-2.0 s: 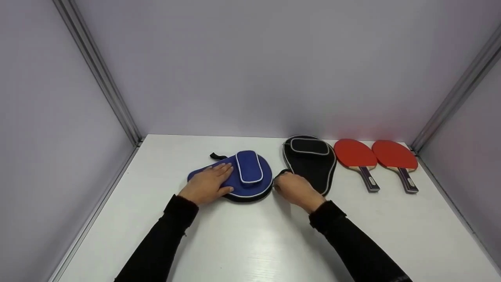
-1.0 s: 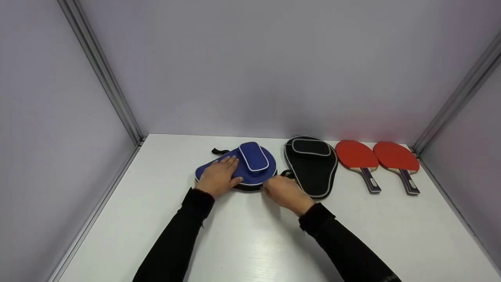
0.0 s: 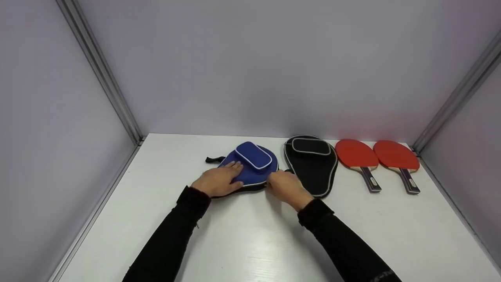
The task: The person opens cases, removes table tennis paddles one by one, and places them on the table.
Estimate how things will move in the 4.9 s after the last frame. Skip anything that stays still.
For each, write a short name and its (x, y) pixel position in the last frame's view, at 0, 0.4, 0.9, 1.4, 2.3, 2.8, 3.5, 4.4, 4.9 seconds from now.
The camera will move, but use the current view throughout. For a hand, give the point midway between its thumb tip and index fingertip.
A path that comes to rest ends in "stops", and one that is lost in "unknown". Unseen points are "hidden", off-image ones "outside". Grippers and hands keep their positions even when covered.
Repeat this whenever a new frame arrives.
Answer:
blue paddle case: (244, 169) (245, 176) (249, 182) (249, 182) (246, 175) (244, 173) (244, 173) (240, 173) (232, 179)
left hand: (243, 173) (247, 181) (254, 189) (253, 188) (254, 178) (253, 175) (253, 175) (252, 174) (253, 181)
right hand: (274, 186) (281, 180) (285, 178) (285, 180) (271, 185) (270, 192) (267, 204) (272, 200) (281, 192)

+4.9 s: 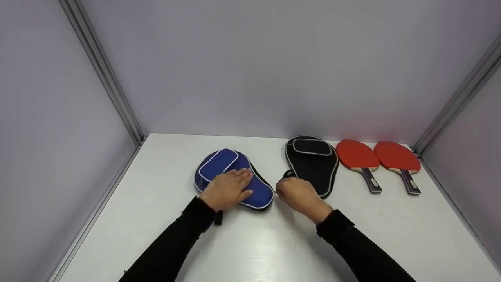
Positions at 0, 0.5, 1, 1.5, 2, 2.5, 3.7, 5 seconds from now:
blue paddle case: (233, 179) (231, 181) (231, 179) (232, 177) (233, 176) (233, 175) (237, 179) (254, 173)
left hand: (254, 181) (251, 189) (251, 186) (252, 182) (254, 180) (253, 181) (260, 195) (261, 186)
right hand: (282, 192) (281, 191) (282, 194) (281, 198) (271, 202) (266, 203) (290, 189) (276, 197)

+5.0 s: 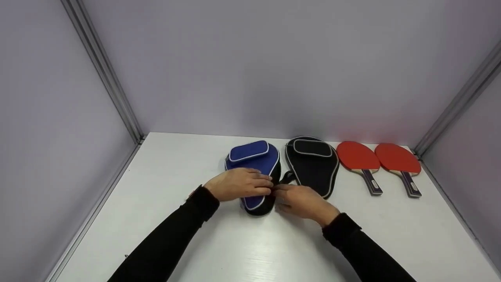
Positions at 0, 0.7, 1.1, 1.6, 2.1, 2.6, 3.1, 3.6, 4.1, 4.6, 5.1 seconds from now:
blue paddle case: (254, 174) (252, 170) (246, 171) (241, 172) (237, 175) stops
left hand: (262, 187) (253, 185) (243, 182) (236, 181) (229, 186) (233, 187) (234, 180) stops
right hand: (276, 198) (280, 196) (282, 193) (281, 193) (281, 194) (281, 194) (280, 194) (279, 190) (265, 190) (267, 186) (270, 173)

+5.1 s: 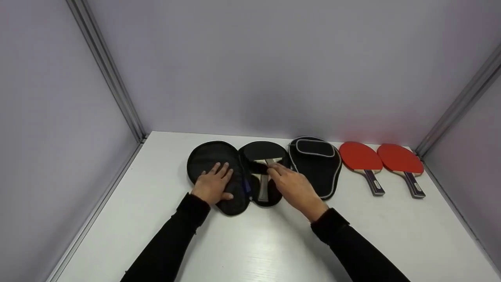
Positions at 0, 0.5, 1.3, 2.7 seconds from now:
black table tennis paddle: (266, 154) (267, 151) (272, 154) (304, 156)
right hand: (273, 172) (281, 162) (290, 164) (326, 173)

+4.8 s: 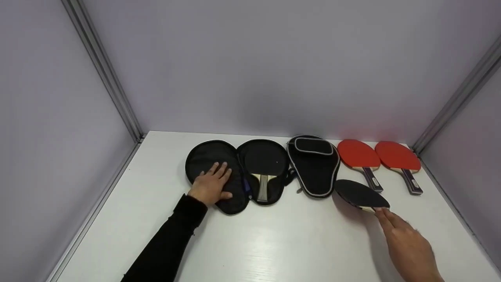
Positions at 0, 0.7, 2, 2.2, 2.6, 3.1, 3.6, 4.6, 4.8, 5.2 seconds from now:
right hand: (384, 219) (379, 227) (374, 228) (367, 227) (355, 216) (319, 197) (293, 187) (266, 191) (265, 193) (261, 196)

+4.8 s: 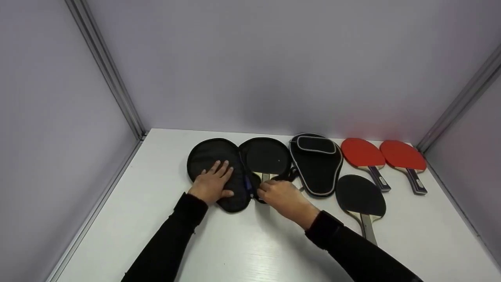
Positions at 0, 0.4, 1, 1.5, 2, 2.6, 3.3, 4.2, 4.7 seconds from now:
black table tennis paddle: (267, 162) (267, 162) (267, 160) (268, 157) (270, 153) (275, 152) (284, 150) (314, 150) (338, 156)
right hand: (267, 192) (262, 195) (262, 193) (266, 184) (272, 168) (285, 160) (298, 168) (335, 170) (358, 181)

